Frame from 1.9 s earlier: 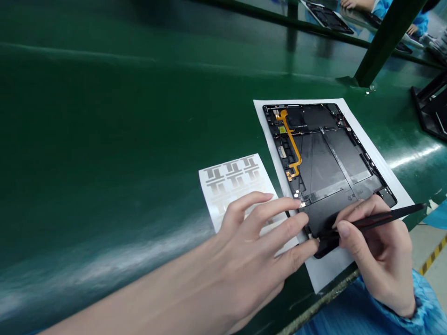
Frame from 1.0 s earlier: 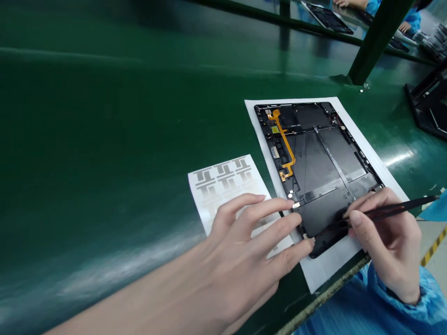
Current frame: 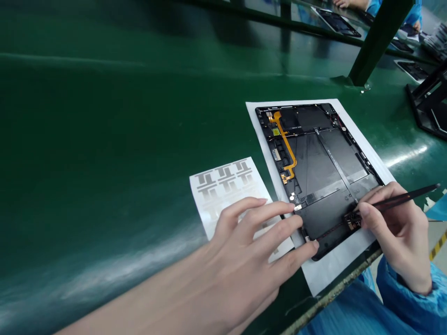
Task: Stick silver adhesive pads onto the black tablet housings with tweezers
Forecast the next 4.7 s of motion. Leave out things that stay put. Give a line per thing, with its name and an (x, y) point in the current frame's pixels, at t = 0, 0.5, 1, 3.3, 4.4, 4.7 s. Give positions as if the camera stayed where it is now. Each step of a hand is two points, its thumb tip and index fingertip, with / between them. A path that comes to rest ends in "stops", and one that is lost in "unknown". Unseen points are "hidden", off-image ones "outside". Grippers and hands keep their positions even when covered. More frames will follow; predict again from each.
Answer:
black tweezers: (395, 201) (398, 202) (376, 219) (310, 137) (234, 175) (235, 176)
black tablet housing on white paper: (321, 169) (321, 169) (331, 173) outside hidden hidden
right hand: (357, 203)/(360, 216) (364, 204)/(364, 214) (338, 223)/(343, 235) (288, 135)/(305, 147) (169, 189)/(234, 192) (177, 192)/(238, 194)

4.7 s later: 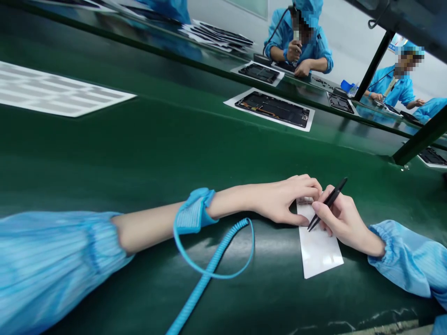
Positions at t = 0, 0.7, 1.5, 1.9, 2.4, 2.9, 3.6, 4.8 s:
black tweezers: (328, 203) (326, 202) (325, 201) (341, 184) (353, 172) (352, 173) (351, 173) hidden
black tablet housing on white paper: (433, 156) (433, 156) (433, 156) (433, 156) (433, 156) (433, 156) (433, 156) (397, 145)
silver T-shaped adhesive pad: hidden hidden hidden (323, 201) (330, 186) (330, 189) (329, 189) hidden
left hand: (305, 222)/(313, 213) (306, 223)/(314, 212) (307, 221)/(316, 211) (312, 219)/(315, 203) (315, 208)/(313, 190) (316, 208)/(314, 190) (312, 205)/(313, 191) (302, 203)/(311, 202)
right hand: (308, 202)/(321, 214) (309, 201)/(321, 210) (310, 202)/(315, 206) (330, 163)/(330, 186) (344, 158)/(344, 173) (341, 159)/(344, 174) (340, 160)/(341, 173) (370, 138)/(367, 140)

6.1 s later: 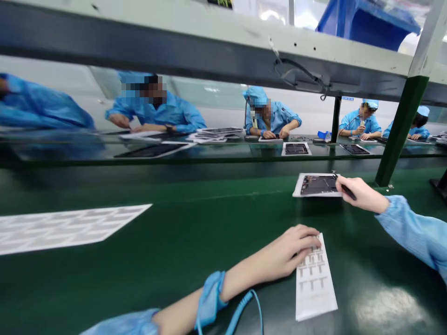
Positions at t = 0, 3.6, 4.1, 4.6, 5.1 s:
black tweezers: (346, 190) (421, 307) (419, 302) (422, 307) (424, 303)
black tablet housing on white paper: (321, 185) hidden hidden (373, 256) (373, 255)
right hand: (340, 195)/(338, 194) (385, 305)/(402, 318) (385, 302)/(402, 313) (386, 303)/(402, 323) (391, 302)/(408, 320)

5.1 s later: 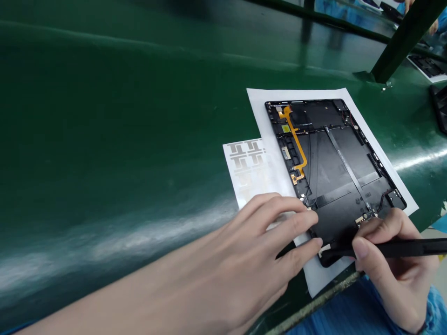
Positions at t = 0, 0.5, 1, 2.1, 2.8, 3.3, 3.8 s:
black tweezers: (393, 248) (390, 248) (389, 248) (389, 249) (391, 256) (389, 239) (387, 244)
left hand: (300, 258)/(317, 249) (297, 256)/(318, 246) (296, 254)/(318, 247) (297, 258)/(313, 259) (296, 268)/(312, 258) (292, 280)/(312, 270) (288, 277)/(316, 268)
right hand: (347, 238)/(363, 260) (347, 237)/(358, 264) (347, 237)/(361, 262) (346, 237)/(365, 260) (344, 248)/(367, 265) (350, 259)/(356, 253) (338, 260)/(351, 261)

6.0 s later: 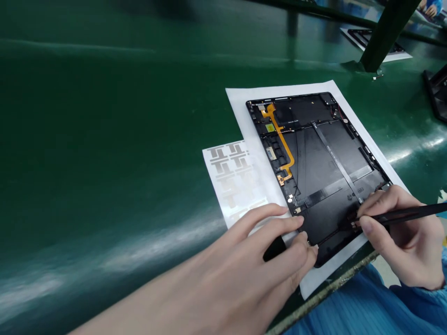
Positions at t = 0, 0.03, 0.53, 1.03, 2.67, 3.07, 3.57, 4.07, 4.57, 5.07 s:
black tweezers: (402, 215) (402, 215) (409, 211) (394, 206) hidden (317, 83) hidden hidden hidden (384, 195)
black tablet housing on white paper: (374, 41) (374, 41) (374, 41) (374, 41) (374, 41) (374, 41) (331, 16) (324, 25) (310, 15) (304, 150)
left hand: (287, 280)/(308, 267) (287, 280)/(308, 267) (290, 272)/(319, 258) (258, 65)/(258, 69) (191, 147)/(210, 128) (227, 204)/(259, 189) (217, 199)/(251, 189) (222, 199)/(253, 188) (222, 196)/(253, 186) (218, 203)/(256, 187)
right hand: (356, 219)/(367, 233) (356, 218)/(367, 232) (365, 213)/(374, 224) (363, 206)/(361, 217) unknown

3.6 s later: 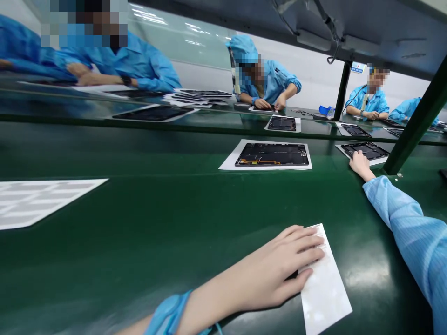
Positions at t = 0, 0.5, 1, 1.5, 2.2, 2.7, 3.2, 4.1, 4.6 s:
black tweezers: hidden hidden hidden (444, 285) (371, 244) (355, 243) (354, 243) outside outside
black tablet housing on white paper: (365, 151) (360, 152) (354, 152) (368, 232) (378, 254) stops
silver T-shaped adhesive pad: hidden hidden hidden hidden hidden (337, 287) (338, 289) (389, 334) outside
left hand: (311, 268)/(328, 263) (311, 269)/(327, 263) (312, 266)/(327, 261) (314, 271)/(329, 262) (333, 324)/(330, 248) outside/(344, 281) outside/(344, 282) outside outside
right hand: (347, 162)/(352, 157) (345, 162)/(349, 158) (341, 159)/(345, 156) (434, 272)/(423, 275) (357, 238)/(356, 264) (335, 248)/(346, 258) (335, 253)/(345, 261) (419, 314)/outside (412, 318)/outside

